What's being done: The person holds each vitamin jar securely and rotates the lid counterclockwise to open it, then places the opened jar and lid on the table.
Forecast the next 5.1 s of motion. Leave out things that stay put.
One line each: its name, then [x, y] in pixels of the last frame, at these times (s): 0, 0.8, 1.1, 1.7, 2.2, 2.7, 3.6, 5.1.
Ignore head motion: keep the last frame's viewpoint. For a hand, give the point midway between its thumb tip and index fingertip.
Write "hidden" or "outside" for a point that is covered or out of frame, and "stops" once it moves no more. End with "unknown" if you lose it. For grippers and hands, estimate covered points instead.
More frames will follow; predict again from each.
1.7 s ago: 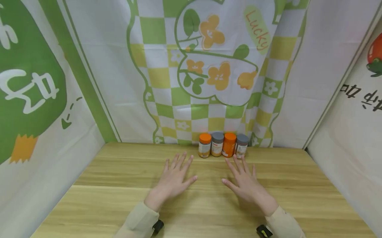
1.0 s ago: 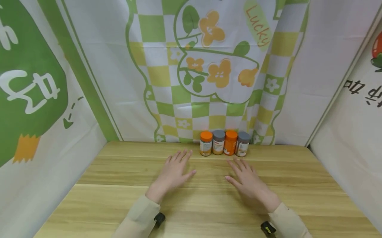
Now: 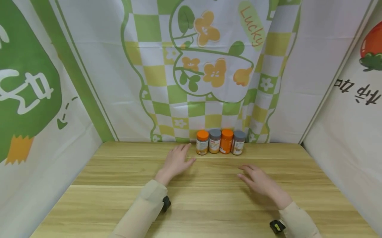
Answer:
gray vitamin jar with white label: [202, 147] [202, 147] [202, 147] [202, 147] [202, 146] [202, 145] [202, 147] [193, 151]
orange jar lid: [202, 135] [202, 135] [202, 135] [202, 135] [202, 135] [202, 135] [203, 137] [198, 142]
left hand: [188, 150] [192, 145] [193, 145] [195, 144] [196, 144] [197, 143] [197, 144] [188, 153]
right hand: [232, 169] [246, 168] [251, 168] [257, 166] [259, 166] [259, 165] [256, 164] [226, 158]

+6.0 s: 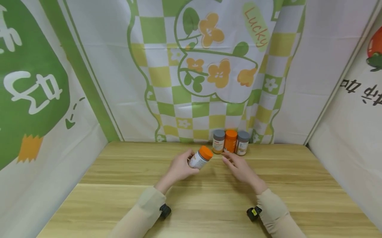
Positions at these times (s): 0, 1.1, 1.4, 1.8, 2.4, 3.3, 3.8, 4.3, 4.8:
gray vitamin jar with white label: [199, 160] [201, 168] [201, 169] [203, 170] [205, 170] [207, 172] stops
orange jar lid: [205, 153] [211, 162] [212, 163] [214, 165] [216, 165] [219, 166] stops
left hand: [193, 163] [195, 171] [195, 172] [197, 173] [199, 174] [202, 173] [203, 174] [203, 175] [205, 177]
right hand: [216, 155] [205, 155] [204, 157] [204, 159] [205, 159] [208, 159] stops

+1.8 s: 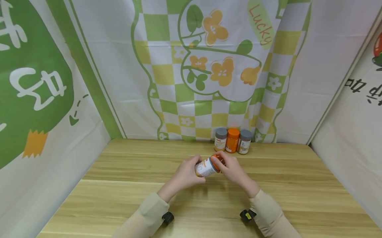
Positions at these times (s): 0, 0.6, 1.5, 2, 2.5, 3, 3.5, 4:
left hand: [199, 171] [201, 172] [204, 171] [205, 172] [205, 173] [207, 175] [207, 173] [204, 170]

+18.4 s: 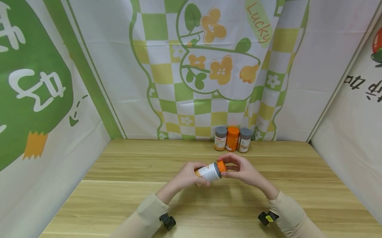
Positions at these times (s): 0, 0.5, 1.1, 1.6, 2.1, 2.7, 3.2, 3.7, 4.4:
gray vitamin jar with white label: [208, 173] [208, 176] [208, 177] [207, 175] [205, 173] [201, 169] [195, 165] [192, 163] [188, 161]
orange jar lid: [222, 168] [223, 171] [224, 170] [223, 166] [226, 164] [231, 163] [233, 163] [236, 161] [239, 160]
left hand: [205, 174] [205, 177] [204, 178] [203, 176] [200, 174] [197, 170] [193, 166] [189, 164] [186, 162]
right hand: [214, 166] [215, 169] [217, 169] [216, 166] [219, 163] [224, 161] [226, 160] [227, 159] [231, 158]

